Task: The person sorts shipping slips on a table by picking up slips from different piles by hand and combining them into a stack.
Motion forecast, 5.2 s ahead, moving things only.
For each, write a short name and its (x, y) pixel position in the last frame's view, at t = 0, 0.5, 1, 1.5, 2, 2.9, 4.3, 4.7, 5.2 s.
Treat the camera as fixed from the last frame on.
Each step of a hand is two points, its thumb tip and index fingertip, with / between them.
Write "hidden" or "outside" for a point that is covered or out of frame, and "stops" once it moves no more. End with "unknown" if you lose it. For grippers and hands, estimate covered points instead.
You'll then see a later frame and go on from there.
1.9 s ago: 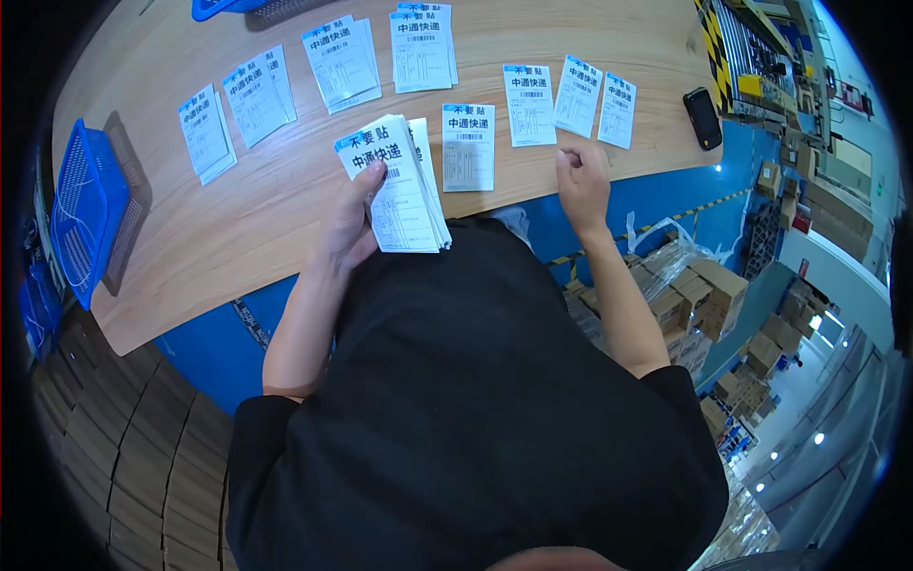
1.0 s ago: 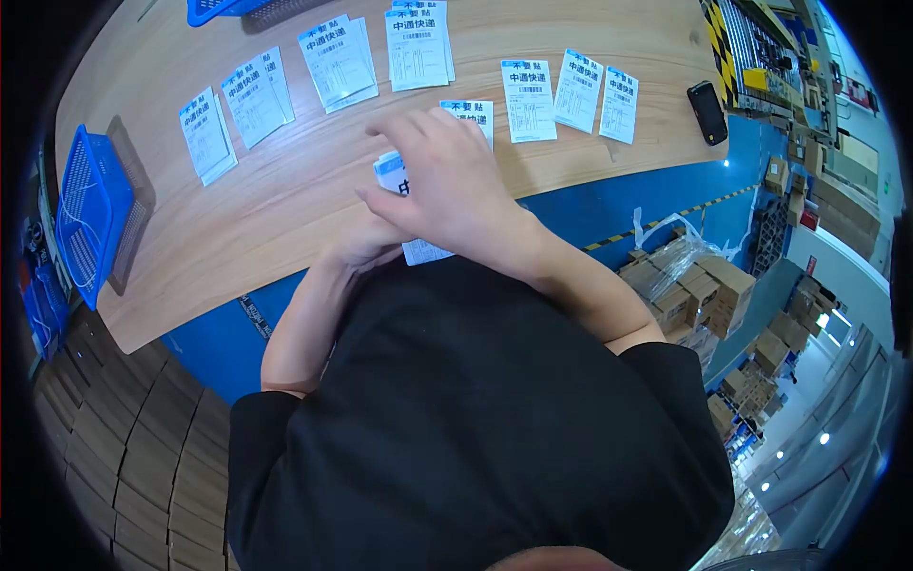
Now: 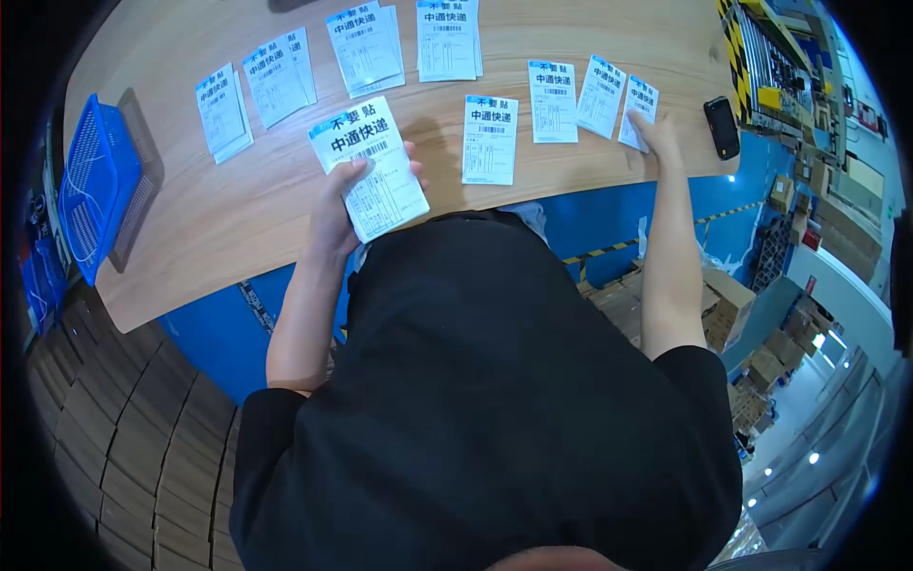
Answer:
thick stack of shipping slips: (369, 168) (384, 177) (371, 186) (367, 185) (366, 184) (377, 181) (416, 169) (415, 206) (406, 204)
white shipping slip with blue header: (638, 113) (639, 115) (643, 115) (644, 120) (601, 96) (606, 98) (453, 158) hidden hidden
white shipping slip with blue header: (601, 96) (601, 96) (601, 96) (601, 96) (588, 103) (594, 105) (476, 135) hidden hidden
left hand: (363, 161)/(397, 137) (380, 168)/(418, 151) (366, 180)/(398, 153) (362, 180)/(392, 152) (358, 178)/(393, 150) (371, 174)/(406, 147) (412, 164)/(429, 142) (365, 180)/(395, 89) (360, 155)/(408, 125)
right hand: (631, 113)/(663, 119) (627, 111)/(636, 118) (629, 110)/(632, 107) (636, 122)/(639, 114) (588, 92)/(600, 95) (590, 98)/(629, 94) (454, 152)/(444, 134) (420, 197)/(404, 165) (542, 100)/(551, 62)

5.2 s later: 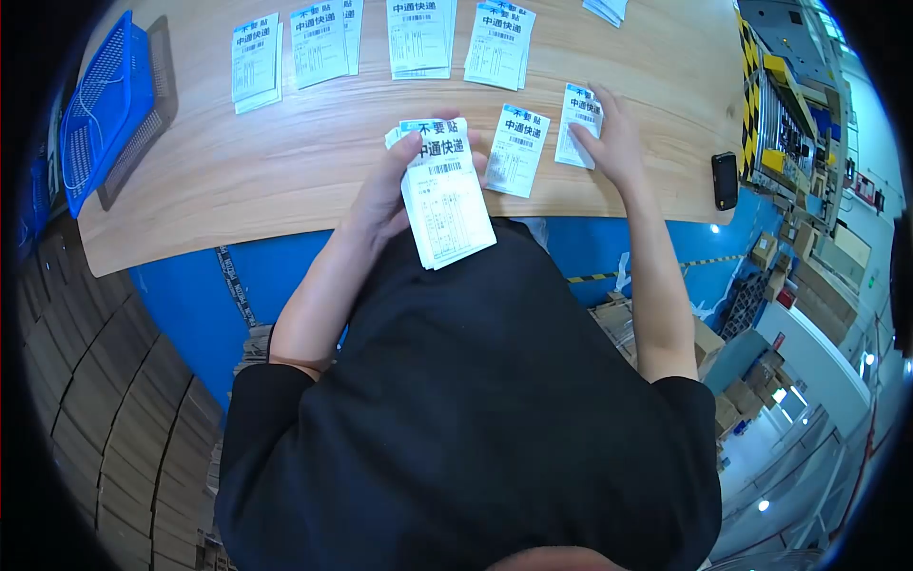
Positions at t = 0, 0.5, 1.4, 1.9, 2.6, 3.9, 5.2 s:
thick stack of shipping slips: (444, 193) (426, 179) (480, 168) (476, 176) (453, 108) (497, 176) (457, 161)
white shipping slip with blue header: (578, 126) (572, 161) (580, 191) (546, 198) (553, 167) (530, 164) hidden
white shipping slip with blue header: (515, 150) (515, 150) (515, 150) (547, 199) (552, 175) (526, 218) hidden
left hand: (415, 132)/(457, 116) (434, 109)/(471, 128) (538, 124)/(533, 154) (534, 137)/(532, 164) (392, 55)/(436, 57) (480, 86)/(517, 81) (482, 140)/(440, 72)
right hand: (576, 123)/(591, 91) (583, 159)/(604, 136) (581, 210)/(577, 201) (553, 229)/(548, 218) (567, 204)/(558, 179) (564, 181)/(492, 157) (476, 216)/(498, 147)

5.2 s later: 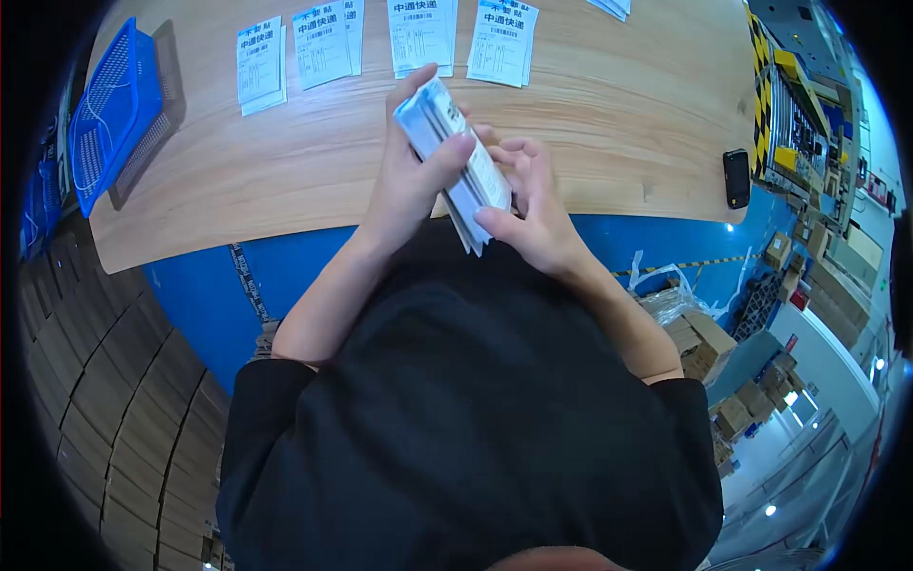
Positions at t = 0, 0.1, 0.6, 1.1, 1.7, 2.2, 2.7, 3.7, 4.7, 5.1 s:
thick stack of shipping slips: (454, 161) (462, 156) (443, 183) (410, 164) (435, 185) (435, 194) (414, 174) (410, 165) (398, 167) (393, 168)
white shipping slip with blue header: (499, 44) (499, 44) (499, 44) (496, 46) (514, 83) (516, 91) (533, 96) (556, 99) (593, 131) (593, 128)
white shipping slip with blue header: hidden hidden hidden hidden hidden hidden (517, 119) (522, 100) stops
left hand: (474, 141)/(435, 73) (481, 130)/(434, 66) (466, 160)/(428, 83) (393, 119)/(405, 94) (430, 149)/(418, 103) (433, 162)/(418, 103) (399, 135)/(394, 97) (401, 124)/(410, 107) unknown
right hand: (474, 217)/(498, 146) (462, 220)/(494, 147) (472, 235)/(466, 167) (491, 52)/(494, 5) (513, 132)/(516, 117) (519, 93)/(529, 44) (540, 93)/(557, 59) (541, 119)/(551, 101) (604, 100)/(613, 85) (529, 89)/(548, 65)

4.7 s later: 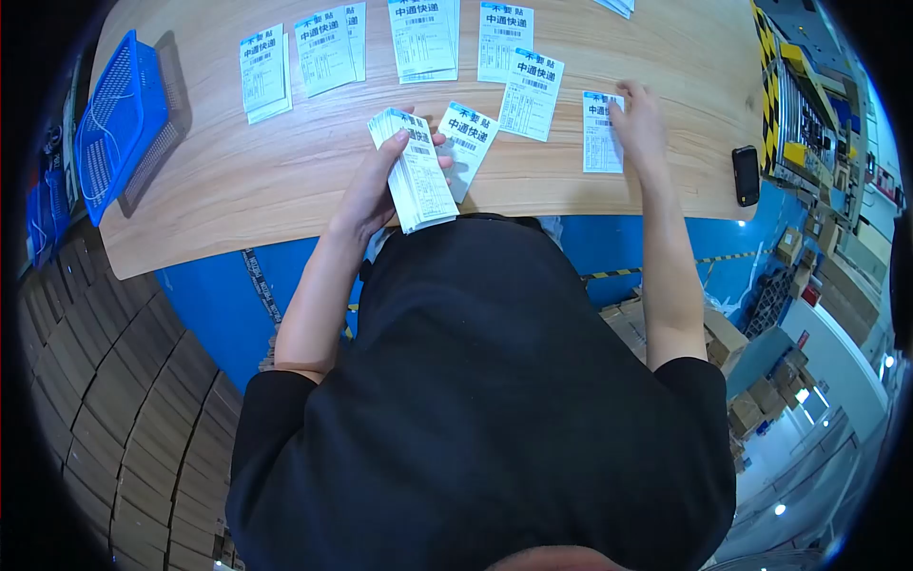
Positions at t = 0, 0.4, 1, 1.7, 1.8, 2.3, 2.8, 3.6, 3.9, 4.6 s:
thick stack of shipping slips: (407, 174) (402, 175) (408, 173) (417, 181) (417, 181) (409, 181) (400, 172) (399, 168) (401, 175) (467, 215)
white shipping slip with blue header: (531, 96) (525, 102) (517, 121) (505, 146) (504, 150) (509, 138) (501, 102) (501, 102) (501, 102) (558, 188)
white shipping slip with blue header: (505, 40) (505, 40) (505, 40) (505, 40) (505, 40) (505, 40) (499, 16) (498, 23) (545, 61) (529, 192)
right hand: (614, 100)/(622, 85) (538, 90)/(557, 65) (546, 110)/(560, 92) (541, 116)/(543, 108) (540, 116)/(544, 108) (549, 101)/(542, 91) (511, 22)/outside (516, 5)/outside (545, 21)/(533, 13) (576, 172)/(580, 149)

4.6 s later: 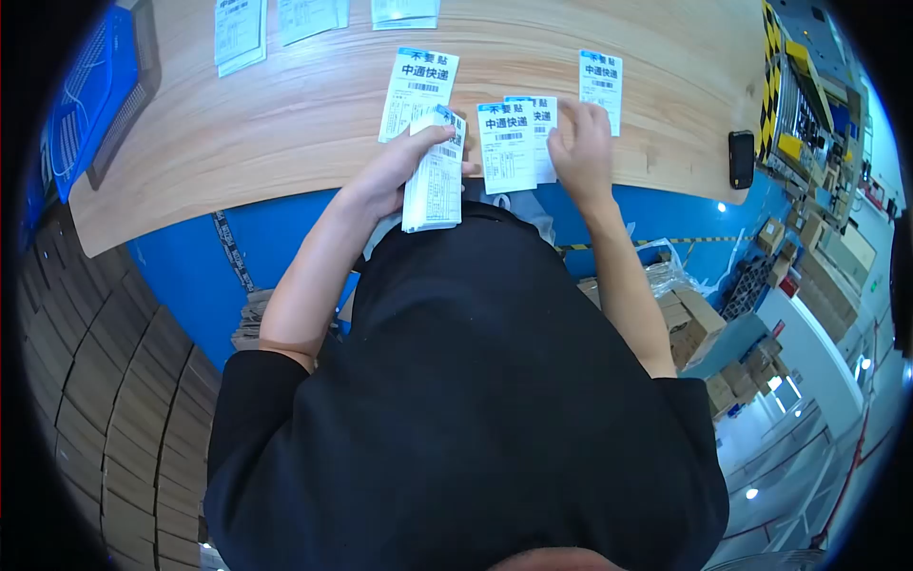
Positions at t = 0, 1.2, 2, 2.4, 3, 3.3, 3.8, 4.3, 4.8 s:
thick stack of shipping slips: (435, 170) (457, 257) (297, 251) (295, 242) (320, 349) (342, 361) (329, 303) (303, 335) (316, 273)
white shipping slip with blue header: (539, 140) (532, 124) (531, 151) (474, 185) (450, 271) (427, 277) (298, 240) hidden hidden
white shipping slip with blue header: (418, 94) (418, 94) (418, 94) (418, 94) (418, 94) (418, 94) (418, 94) (418, 94) (423, 114)
white shipping slip with blue header: (506, 147) (550, 172) (521, 189) (467, 214) (476, 290) (449, 299) (341, 220) hidden hidden
left hand: (453, 128)/(460, 120) (448, 232)/(454, 188) (269, 216)/(304, 180) (265, 207)/(320, 191) (250, 348)/(305, 209) (307, 370)/(371, 243) (297, 317)/(260, 184) (251, 357)/(294, 181) (251, 235)/(317, 169)
right hand: (560, 130)/(565, 106) (552, 176)/(552, 171) (537, 185)/(543, 174) (485, 215)/(491, 175) (478, 293)/(474, 234) (461, 312)/(451, 252) (348, 345)/(333, 250) (402, 311)/(387, 274) (411, 126)/(410, 82)

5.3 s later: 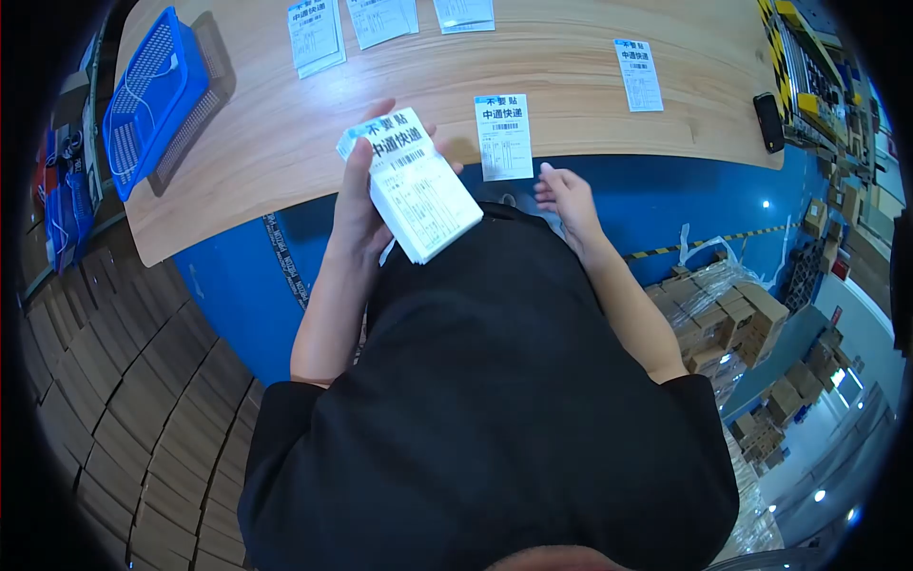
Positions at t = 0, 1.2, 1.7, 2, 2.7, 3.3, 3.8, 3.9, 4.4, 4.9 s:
thick stack of shipping slips: (412, 184) (451, 133) (442, 160) (449, 173) (454, 149) (426, 90) (435, 89) (436, 89) (459, 90) (500, 126)
white shipping slip with blue header: (639, 76) (639, 76) (637, 75) (619, 83) (594, 118) (514, 161) (537, 150) (537, 151) (513, 164) (543, 182)
white shipping slip with blue header: (504, 137) (480, 205) hidden hidden hidden hidden hidden hidden hidden hidden
left hand: (364, 137)/(396, 107) (361, 80)/(425, 53) (372, 98)/(420, 71) (390, 110)/(433, 90) (407, 90)/(429, 66) (328, 64)/(376, 40) (335, 58)/(386, 40) (336, 56)/(386, 37) (352, 46)/(411, 23) (389, 70)/(461, 39)
right hand: (544, 168)/(543, 169) (493, 192)/(473, 166) (619, 96)/(636, 76) (609, 111)/(623, 86) (606, 150)/(603, 151) (562, 196)/(547, 173) (574, 189)/(559, 153) (571, 188)/(556, 150) (532, 190)/(513, 148) (543, 182)/(519, 146)

